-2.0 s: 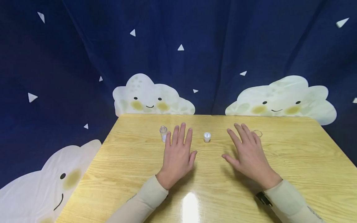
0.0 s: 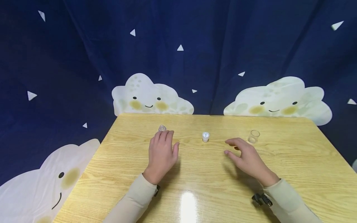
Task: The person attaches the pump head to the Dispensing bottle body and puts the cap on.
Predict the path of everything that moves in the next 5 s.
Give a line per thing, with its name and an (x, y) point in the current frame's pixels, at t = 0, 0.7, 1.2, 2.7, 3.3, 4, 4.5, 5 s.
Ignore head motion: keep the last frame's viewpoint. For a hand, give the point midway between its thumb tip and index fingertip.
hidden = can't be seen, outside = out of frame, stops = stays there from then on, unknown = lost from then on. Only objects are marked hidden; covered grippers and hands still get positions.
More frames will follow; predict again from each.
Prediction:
left hand: (176, 138) (165, 131) (160, 130) (165, 134) (167, 136) (167, 136) (168, 134) (171, 132)

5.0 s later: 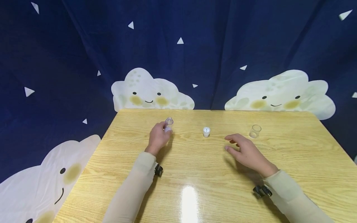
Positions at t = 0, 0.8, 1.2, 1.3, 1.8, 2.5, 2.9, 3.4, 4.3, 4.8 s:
clear dispensing bottle body: (169, 125) (182, 128) (188, 132) stops
left hand: (171, 128) (183, 130) (189, 134) stops
right hand: (226, 142) (227, 141) (226, 141) (226, 140) (226, 140) (218, 132) (215, 128) (209, 129) stops

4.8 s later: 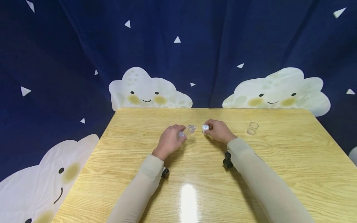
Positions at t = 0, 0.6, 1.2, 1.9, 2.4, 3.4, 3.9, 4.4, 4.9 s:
clear dispensing bottle body: (187, 131) (186, 132) (187, 132) (189, 133) (189, 133) (192, 134) (194, 135) (196, 136) (198, 137)
white pump head: (205, 129) (217, 129) (223, 130) (221, 131) (220, 132) (218, 130) (217, 130) (214, 131) (214, 132)
left hand: (188, 133) (187, 134) (189, 135) (190, 135) (190, 136) (193, 136) (195, 137) (197, 138) (199, 139)
right hand: (206, 129) (217, 128) (223, 131) (220, 132) (220, 133) (219, 129) (217, 130) (214, 132) (214, 133)

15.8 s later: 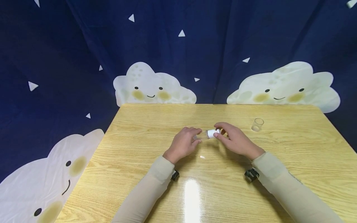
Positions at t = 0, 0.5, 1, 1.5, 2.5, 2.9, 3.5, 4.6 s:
right hand: (216, 130) (216, 132) (217, 133) (216, 135) (216, 135) (219, 133) (232, 129) (262, 122)

